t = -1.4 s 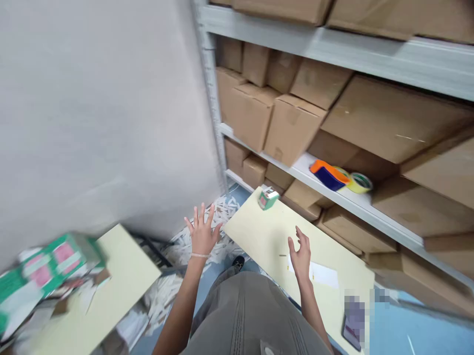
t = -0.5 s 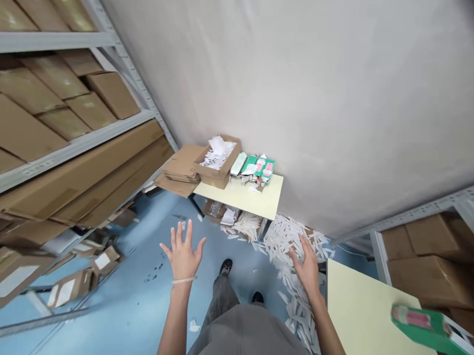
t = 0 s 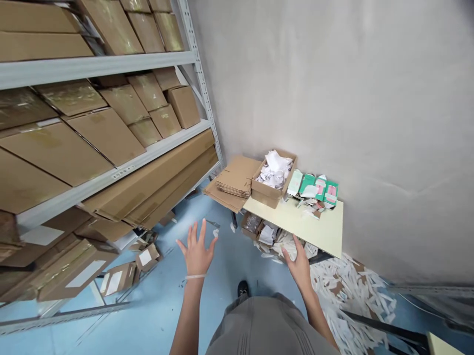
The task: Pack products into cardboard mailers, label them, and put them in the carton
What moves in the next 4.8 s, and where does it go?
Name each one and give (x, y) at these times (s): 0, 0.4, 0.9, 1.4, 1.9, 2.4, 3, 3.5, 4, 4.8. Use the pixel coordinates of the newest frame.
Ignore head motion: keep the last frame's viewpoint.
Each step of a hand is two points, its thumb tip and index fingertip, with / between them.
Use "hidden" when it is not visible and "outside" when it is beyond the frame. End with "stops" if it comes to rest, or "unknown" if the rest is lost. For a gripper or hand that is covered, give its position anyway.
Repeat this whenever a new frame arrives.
small brown cardboard mailer box: (238, 174) (238, 174) (238, 174) (236, 170) (247, 151) (255, 213) outside outside outside outside
left hand: (214, 236)/(204, 220) (191, 220)/(182, 210) (197, 189)/(191, 181) (215, 162)/(219, 155) (225, 143)/(226, 133) (248, 177)/(256, 170) (346, 300)/(365, 306) outside outside outside
right hand: (285, 249)/(293, 234) (247, 207)/(252, 196) (228, 189)/(231, 174) (226, 186)/(227, 173) (241, 161)/(246, 160) (254, 252)/(268, 255) outside unknown

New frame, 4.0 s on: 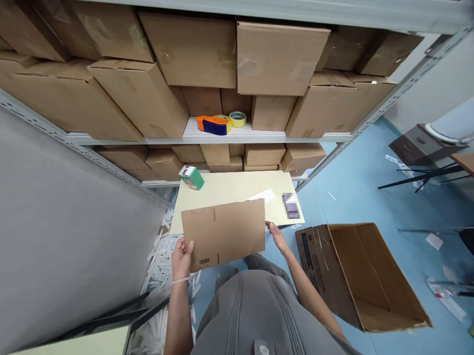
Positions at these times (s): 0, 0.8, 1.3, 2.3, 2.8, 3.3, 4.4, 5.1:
small brown cardboard mailer box: (224, 234) (191, 209) (219, 184) (229, 193) (231, 193) (231, 191) (222, 193) (223, 195)
white label sheet: (262, 196) (270, 179) (266, 176) stops
left hand: (196, 240)/(191, 238) (167, 217)/(157, 224) (193, 187)/(191, 189) (201, 190)/(200, 193) (206, 188)/(196, 191) unknown
right hand: (271, 223)/(263, 221) (265, 186)/(266, 184) (251, 172)/(252, 168) (257, 185)/(256, 187) (256, 185)/(261, 185) (253, 189)/(257, 184) (243, 197)/(252, 185) (244, 204)/(253, 190)

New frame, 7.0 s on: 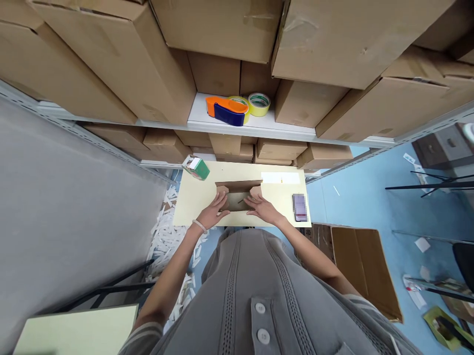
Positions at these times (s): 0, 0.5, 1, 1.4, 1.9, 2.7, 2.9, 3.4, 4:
left hand: (229, 211)/(228, 196) (229, 208)/(228, 200) (227, 203)/(228, 202) (227, 196)/(222, 190) (228, 195)/(224, 180) (224, 191)/(226, 185) (223, 188)/(226, 187) (221, 190)/(226, 193) (229, 194)/(230, 188)
right hand: (247, 214)/(243, 201) (247, 209)/(247, 208) (243, 204)/(254, 207) (248, 199)/(241, 195) (240, 210)/(241, 181) (244, 210)/(241, 187) unknown

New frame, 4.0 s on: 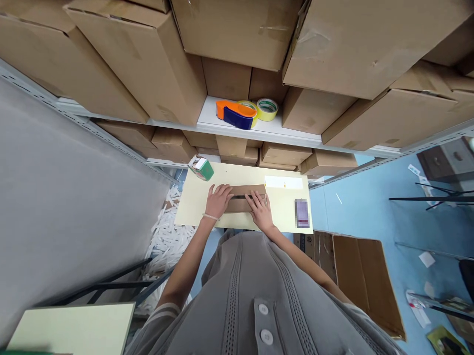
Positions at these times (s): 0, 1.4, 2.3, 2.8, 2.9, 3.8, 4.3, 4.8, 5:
orange and blue tape dispenser: (236, 114) (233, 114) (259, 186) (257, 191) (256, 191) (239, 190) (231, 192) stops
left hand: (233, 196)/(234, 190) (245, 209)/(245, 193) (245, 210)/(245, 194) (238, 200)/(242, 194) (232, 193)/(243, 194) (210, 188)/(208, 191) (221, 193)/(219, 198) (219, 201)/(218, 198) (219, 207)/(216, 190)
right hand: (253, 210)/(247, 196) (232, 124)/(235, 111) (261, 164)/(265, 179) (261, 177)/(270, 187) (260, 177)/(270, 188) (243, 177)/(250, 189) (232, 180)/(242, 188) stops

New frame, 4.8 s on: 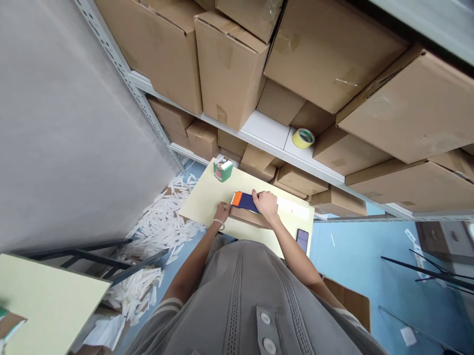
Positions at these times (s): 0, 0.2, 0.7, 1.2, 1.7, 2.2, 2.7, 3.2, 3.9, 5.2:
orange and blue tape dispenser: (245, 201) (246, 200) (246, 200) (249, 202) (300, 220) (302, 226) (287, 221) (283, 241) (286, 140) (278, 132)
left hand: (230, 205)/(229, 203) (231, 211)/(232, 194) (243, 218)/(246, 194) unknown
right hand: (254, 190)/(258, 201) (253, 189)/(258, 200) (253, 190)/(258, 198) (256, 190)/(261, 198) (307, 210)/(310, 221) (308, 218)/(310, 225) (290, 213)/(291, 218) (290, 230)/(291, 234) (283, 148)/(291, 145) (298, 187)/(298, 182)

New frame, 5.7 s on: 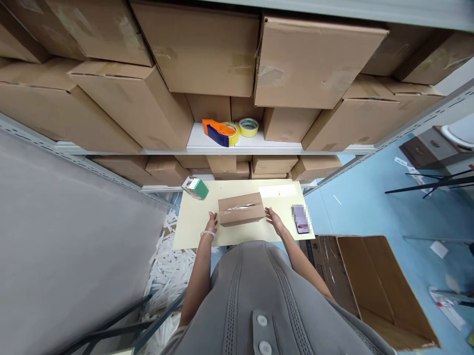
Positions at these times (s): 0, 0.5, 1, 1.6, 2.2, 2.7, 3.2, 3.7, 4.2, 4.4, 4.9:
small brown cardboard mailer box: (241, 209) (242, 207) (244, 194) (242, 196) (239, 207) (239, 207) (228, 218) (181, 273) outside outside outside
left hand: (209, 211)/(218, 210) (217, 207)/(226, 209) (196, 198)/(212, 190) (220, 203)/(217, 197) (220, 214)/(217, 208) (220, 216)/(217, 208) (210, 231)/(205, 224) (168, 316)/(157, 308) outside outside outside
right hand: (270, 208)/(264, 208) (263, 203)/(257, 203) (281, 190)/(268, 185) (272, 199)/(268, 190) (261, 208)/(259, 202) (262, 208)/(260, 202) (254, 212)/(249, 205) (207, 239)/(198, 234) outside outside outside

